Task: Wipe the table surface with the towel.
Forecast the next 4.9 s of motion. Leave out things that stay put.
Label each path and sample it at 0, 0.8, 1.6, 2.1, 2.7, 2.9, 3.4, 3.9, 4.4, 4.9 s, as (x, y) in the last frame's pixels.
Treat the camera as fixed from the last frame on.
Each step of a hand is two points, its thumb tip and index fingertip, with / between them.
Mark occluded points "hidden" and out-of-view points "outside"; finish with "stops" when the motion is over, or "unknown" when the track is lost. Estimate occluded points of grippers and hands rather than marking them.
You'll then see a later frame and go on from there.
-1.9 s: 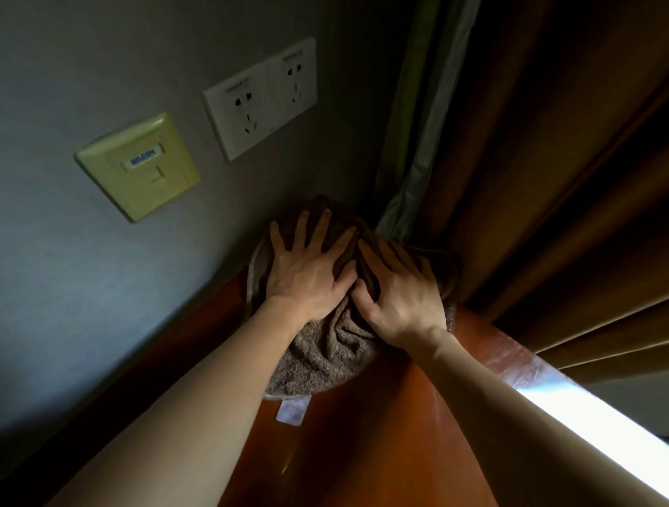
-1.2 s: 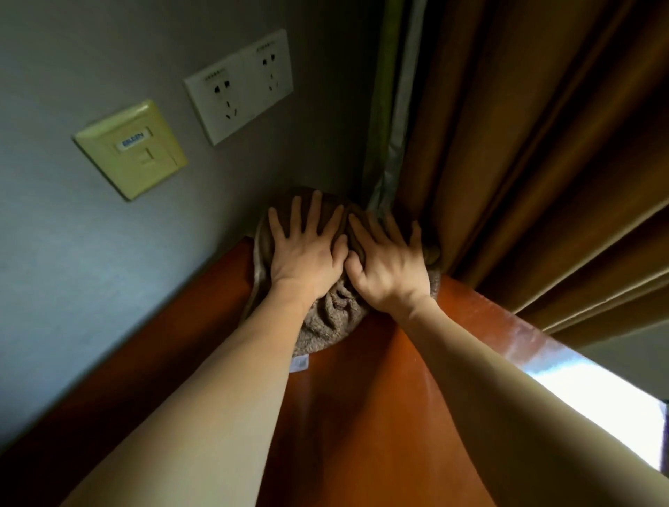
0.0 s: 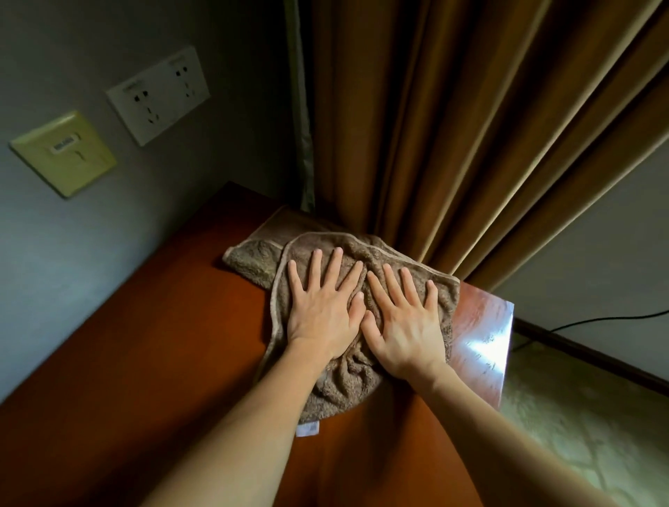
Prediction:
brown towel: (352, 308) (371, 277) (429, 312) (426, 358) (362, 503) outside outside outside hidden hidden
left hand: (362, 292)/(359, 255) (386, 247)/(378, 231) (452, 291)/(449, 260) (447, 359)/(445, 316) outside/(366, 451) outside outside outside unknown
right hand: (367, 309)/(374, 272) (392, 262)/(395, 242) (464, 306)/(467, 277) (453, 380)/(463, 335) outside/(390, 465) outside outside outside unknown

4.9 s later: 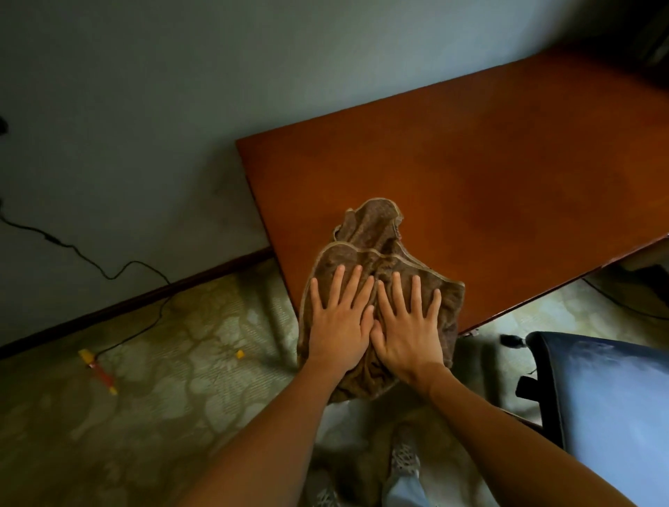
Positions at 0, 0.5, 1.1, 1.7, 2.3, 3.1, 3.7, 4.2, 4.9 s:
brown towel: (374, 296) (329, 271) (312, 213) (296, 175) (284, 156) (296, 151) (383, 126) (438, 105) (412, 117)
left hand: (371, 306)/(368, 276) (315, 267)/(313, 240) (299, 204)/(297, 184) (283, 166)/(279, 150) (273, 140)/(271, 127) (289, 131)/(280, 119) (381, 103)/(370, 90) (439, 82)/(431, 69) (408, 102)/(402, 84)
right hand: (371, 319)/(382, 287) (319, 283)/(328, 252) (303, 218)/(310, 194) (288, 174)/(293, 154) (275, 147)/(280, 127) (294, 136)/(293, 119) (386, 109)/(381, 94) (446, 87)/(441, 73) (413, 106)/(411, 90)

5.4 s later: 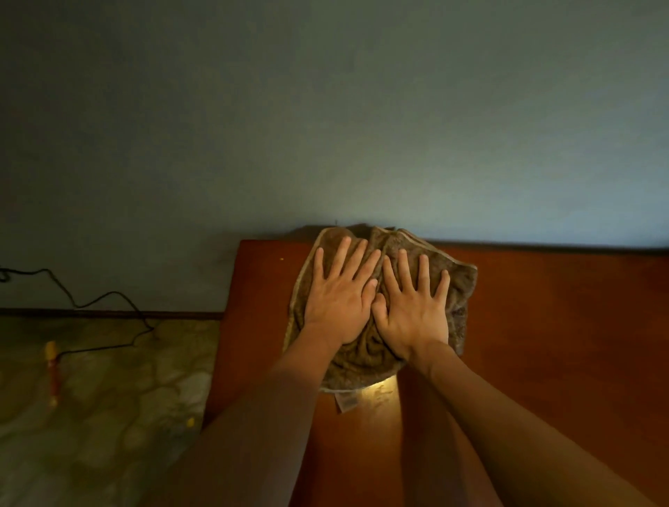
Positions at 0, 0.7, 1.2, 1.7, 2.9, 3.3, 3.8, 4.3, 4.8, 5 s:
brown towel: (376, 303) (275, 309) (341, 317) (471, 322) outside outside outside outside outside outside
left hand: (373, 282)/(374, 251) (256, 284)/(249, 251) (346, 298)/(344, 269) (483, 302)/(486, 269) outside outside outside outside outside outside
right hand: (378, 292)/(389, 257) (264, 294)/(272, 259) (348, 310)/(358, 273) (482, 319)/(493, 286) outside outside outside outside outside outside

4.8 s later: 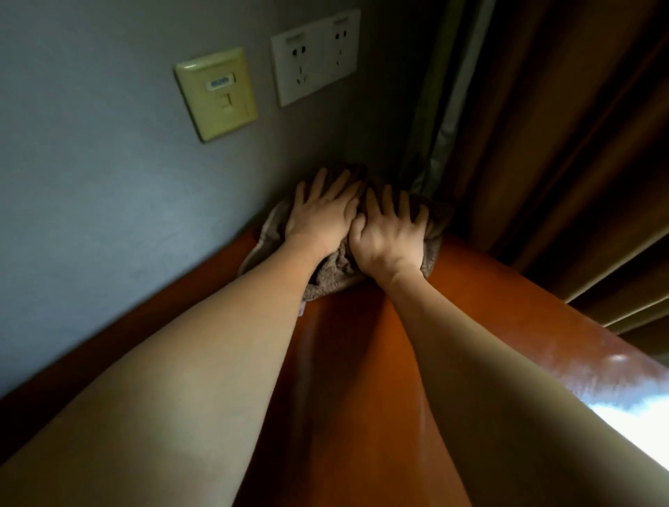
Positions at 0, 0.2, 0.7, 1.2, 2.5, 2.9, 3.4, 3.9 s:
brown towel: (345, 238) (351, 253) (348, 325) outside outside outside hidden hidden
left hand: (357, 209)/(359, 177) (356, 229)/(354, 196) (348, 324)/(349, 282) outside/(303, 464) outside unknown
right hand: (360, 215)/(372, 192) (361, 236)/(375, 207) (361, 342)/(376, 294) outside/(343, 480) outside outside unknown

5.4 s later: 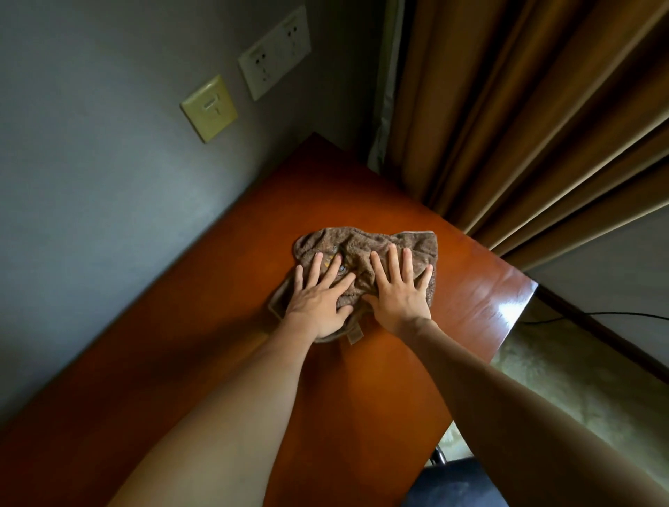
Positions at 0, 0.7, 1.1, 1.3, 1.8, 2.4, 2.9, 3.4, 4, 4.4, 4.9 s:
brown towel: (358, 277) (391, 214) (427, 225) (453, 245) (477, 292) (397, 405) outside outside outside outside outside
left hand: (352, 304)/(353, 270) (388, 232)/(389, 206) (425, 243)/(429, 220) (450, 265)/(458, 243) (473, 319)/(488, 300) (389, 438)/(403, 407) outside outside outside outside outside
right hand: (364, 289)/(377, 251) (402, 223)/(414, 195) (451, 245)/(457, 221) (480, 270)/(489, 246) (494, 331)/(515, 316) (414, 446)/(429, 426) outside outside outside outside outside

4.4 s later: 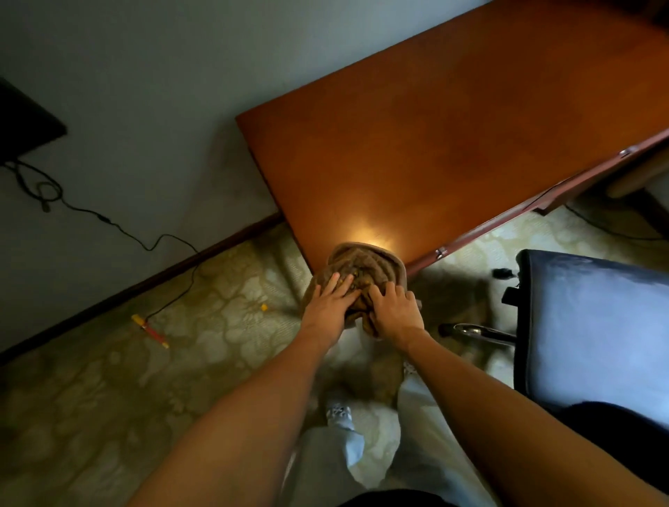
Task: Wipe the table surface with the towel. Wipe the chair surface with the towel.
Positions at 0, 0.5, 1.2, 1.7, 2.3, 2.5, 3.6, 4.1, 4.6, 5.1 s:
brown towel: (361, 284) (346, 311) (509, 400) (574, 429) (614, 466) (628, 473) outside outside outside outside
black leather swivel chair: (601, 350) (601, 350) (601, 350) (601, 350) outside outside outside outside outside outside
left hand: (350, 315)/(361, 285) (332, 328)/(342, 304) (493, 408)/(507, 364) (562, 425)/(562, 388) (591, 467)/(601, 421) (608, 476)/(614, 428) outside outside outside outside
right hand: (367, 314)/(372, 288) (355, 335)/(358, 315) (513, 425)/(522, 394) (610, 472)/(596, 392) (643, 504)/(655, 444) (625, 485)/outside outside outside outside outside

